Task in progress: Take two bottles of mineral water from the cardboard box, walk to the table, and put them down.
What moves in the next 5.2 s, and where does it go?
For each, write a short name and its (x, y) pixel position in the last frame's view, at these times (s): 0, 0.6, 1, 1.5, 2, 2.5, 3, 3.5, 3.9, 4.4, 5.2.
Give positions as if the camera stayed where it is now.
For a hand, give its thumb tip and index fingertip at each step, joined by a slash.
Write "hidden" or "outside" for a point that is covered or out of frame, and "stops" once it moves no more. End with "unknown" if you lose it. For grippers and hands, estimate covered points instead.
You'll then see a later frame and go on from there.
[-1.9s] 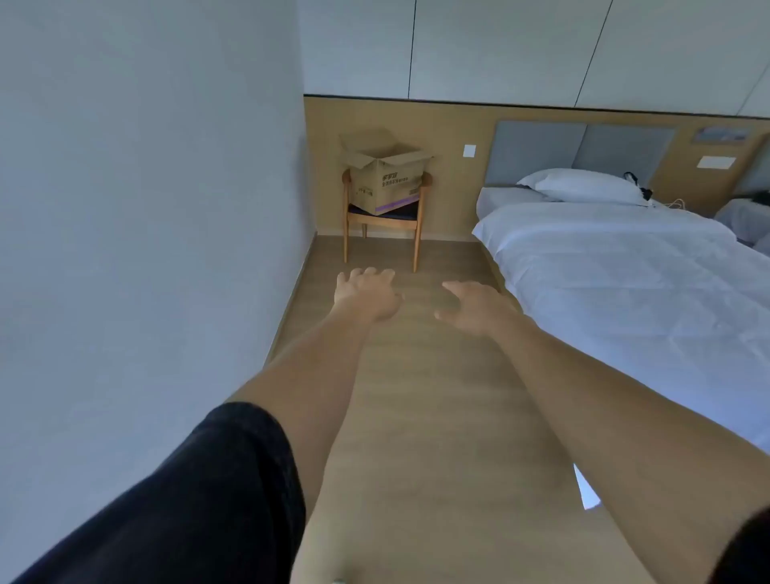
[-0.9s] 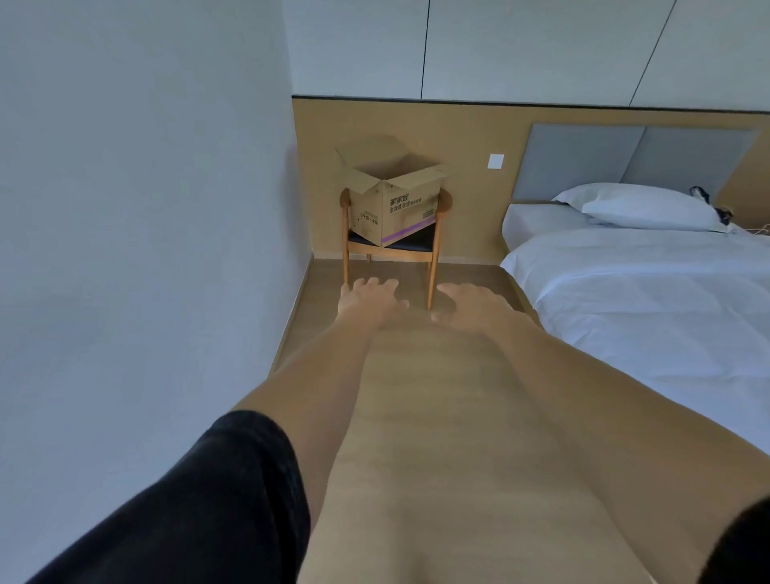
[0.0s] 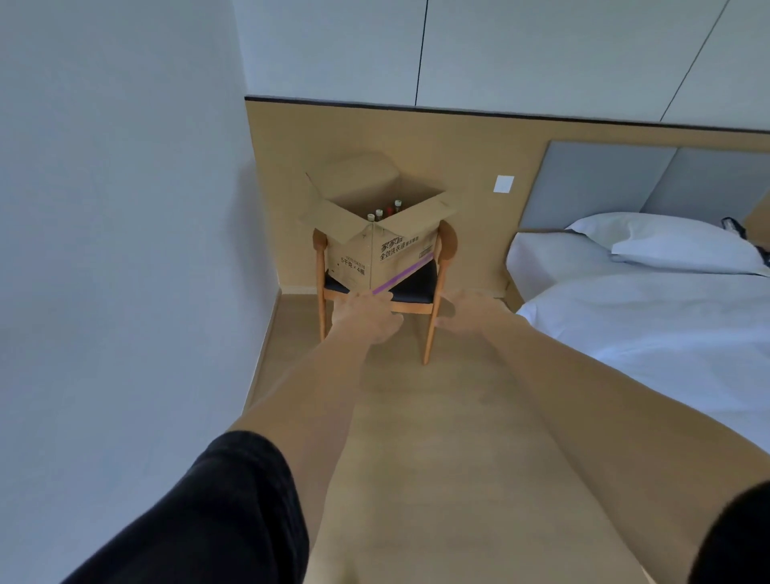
clear water bottle with purple cap: hidden hidden (383, 230) (383, 230) (383, 230) hidden hidden hidden (384, 226) (380, 195) (385, 176)
clear water bottle with purple cap: hidden hidden (392, 226) (392, 226) (392, 226) (392, 226) (392, 226) (390, 230) (393, 218) (396, 189) (399, 181)
left hand: (394, 316)/(385, 306) (387, 240)/(381, 235) (392, 201)/(384, 197) (401, 186)/(391, 184) (392, 191)/(384, 193) (388, 213)/(378, 214) (389, 231)/(378, 230) (381, 236)/(378, 237) (381, 223)/(377, 222) (379, 187)/(374, 189) (382, 164)/(386, 170)
right hand: (435, 319)/(440, 297) (413, 239)/(421, 225) (419, 200)/(422, 190) (419, 182)/(420, 176) (402, 187)/(400, 184) (395, 208)/(390, 207) (398, 228)/(387, 227) (393, 233)/(386, 232) (398, 223)/(390, 222) (392, 187)/(386, 187) (395, 170)/(393, 176)

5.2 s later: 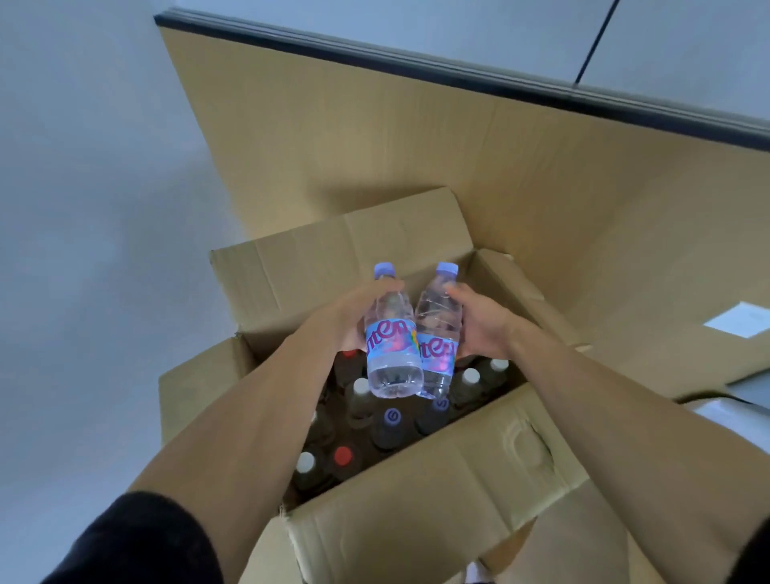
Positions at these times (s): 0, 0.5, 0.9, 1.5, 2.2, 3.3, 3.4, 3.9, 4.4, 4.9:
clear water bottle with purple cap: (391, 334) (468, 361) (705, 556) hidden hidden hidden hidden hidden hidden hidden
clear water bottle with purple cap: (438, 332) (517, 368) (750, 569) hidden hidden hidden hidden hidden hidden hidden
left hand: (400, 285)/(404, 304) (491, 327)/(490, 336) (736, 494)/(725, 515) unknown
right hand: (443, 288)/(435, 298) (509, 357)/(506, 341) (764, 545)/(760, 507) unknown

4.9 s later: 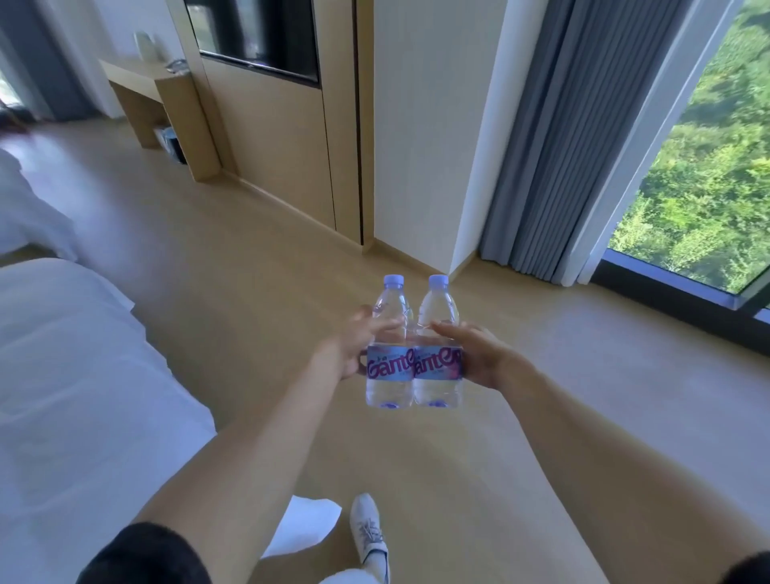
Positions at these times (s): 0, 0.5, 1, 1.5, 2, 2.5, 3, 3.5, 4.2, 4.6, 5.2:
clear water bottle with purple cap: (391, 346) (344, 237) (288, 191) (253, 161) (207, 142) (168, 124) (132, 102) (106, 98) (74, 82) (55, 70) (46, 67)
clear water bottle with purple cap: (438, 344) (378, 234) (315, 190) (275, 153) (227, 137) (188, 122) (148, 98) (121, 92) (89, 79) (69, 66) (61, 65)
left hand: (408, 320)/(396, 314) (354, 212)/(343, 217) (295, 173)/(286, 180) (255, 146)/(250, 152) (208, 127)/(205, 136) (169, 112)/(166, 118) (130, 89)/(126, 97) (103, 86)/(102, 93) (73, 71)/(74, 78) (53, 59)/(54, 66) (46, 57)/(46, 64)
right hand: (427, 327)/(421, 334) (369, 217)/(370, 229) (308, 179)/(305, 189) (268, 142)/(265, 154) (221, 129)/(219, 138) (180, 112)/(180, 123) (140, 88)/(141, 101) (112, 83)/(116, 96) (80, 69)/(85, 82) (60, 57)/(65, 70) (53, 57)/(58, 67)

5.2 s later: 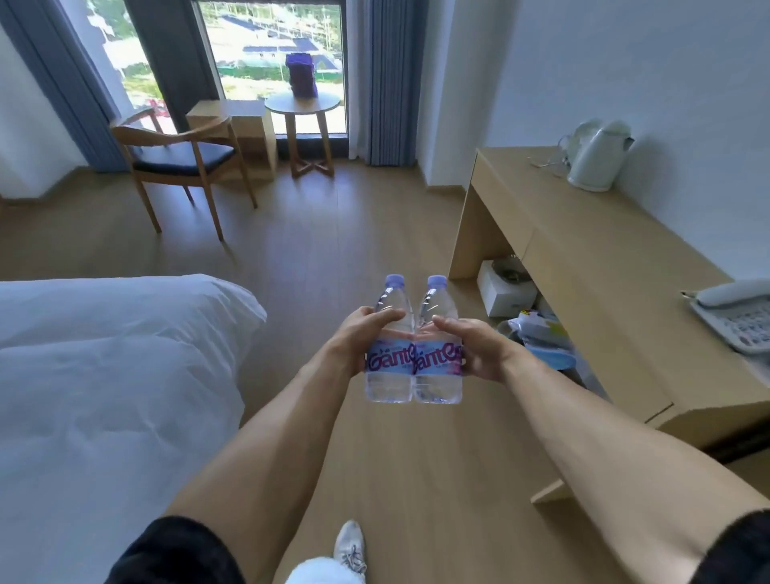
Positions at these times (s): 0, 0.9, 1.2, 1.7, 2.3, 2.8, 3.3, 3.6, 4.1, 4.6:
clear water bottle with purple cap: (390, 343) (462, 181) (501, 163) (562, 156) (604, 152) (625, 157) (627, 157) (627, 158) (644, 154) (643, 157)
clear water bottle with purple cap: (438, 343) (488, 197) (524, 181) (581, 180) (620, 176) (642, 177) (645, 183) (643, 177) (644, 176) (650, 177)
left hand: (408, 314)/(393, 317) (472, 174)/(467, 179) (511, 159)/(505, 165) (576, 160)/(574, 164) (615, 158)/(621, 164) (623, 168)/(641, 168) (620, 168)/(642, 168) (628, 172)/(639, 164) (646, 167)/(652, 161) (646, 168)/(655, 160)
right hand: (429, 321)/(424, 333) (487, 178)/(479, 195) (525, 165)/(516, 180) (585, 171)/(580, 181) (616, 180)/(631, 185) (631, 187)/(653, 184) (633, 192)/(656, 189) (636, 184)/(660, 182) (637, 184)/(660, 184) (645, 185)/(666, 185)

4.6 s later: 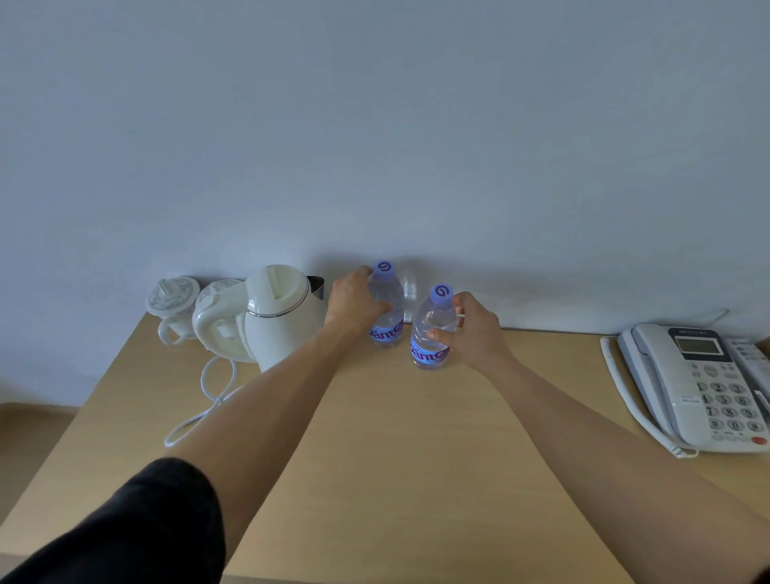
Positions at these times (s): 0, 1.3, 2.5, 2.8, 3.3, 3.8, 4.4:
clear water bottle with purple cap: (434, 329) (426, 308) stops
left hand: (390, 305)/(373, 277) (392, 300)/(368, 282) (391, 298)/(371, 285) (390, 298)/(369, 281) (382, 302)/(363, 273) (392, 240)/(377, 222) (635, 312)/(613, 279)
right hand: (429, 334)/(450, 313) (421, 304)/(446, 292) (428, 310)/(441, 286) (428, 311)/(440, 286) (441, 308)/(444, 273) (460, 293)/(475, 267) (650, 380)/(670, 354)

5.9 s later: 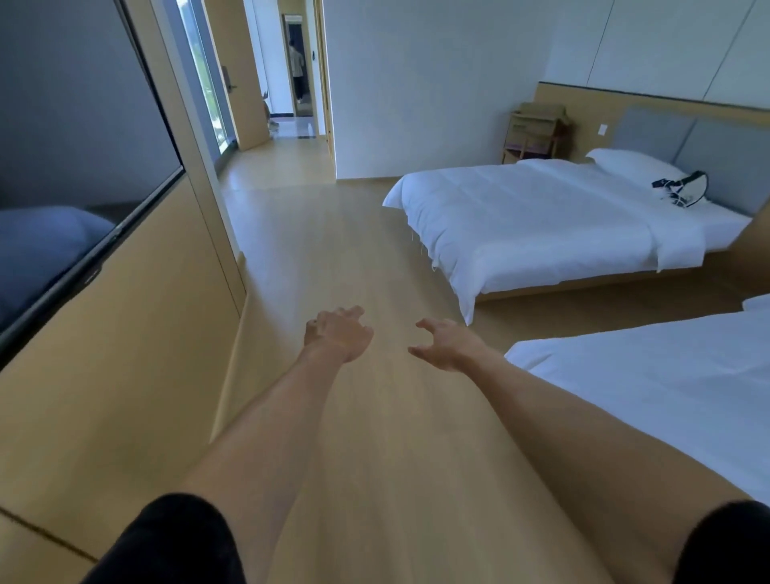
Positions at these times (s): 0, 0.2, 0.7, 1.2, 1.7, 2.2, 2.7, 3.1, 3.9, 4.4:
left hand: (366, 324)/(358, 309) (359, 292)/(353, 280) (361, 236)/(354, 230) (356, 194)/(350, 191) (332, 170)/(328, 167) (329, 156)/(326, 155) (322, 137)/(318, 136) (326, 135)/(324, 134) (337, 123)/(337, 122) (348, 115)/(347, 114)
right hand: (409, 347)/(418, 322) (397, 307)/(406, 286) (389, 243)/(395, 232) (374, 200)/(378, 194) (349, 172)/(355, 165) (343, 161)/(349, 156) (334, 143)/(339, 140) (337, 138)/(342, 135) (344, 125)/(350, 123) (354, 117)/(359, 117)

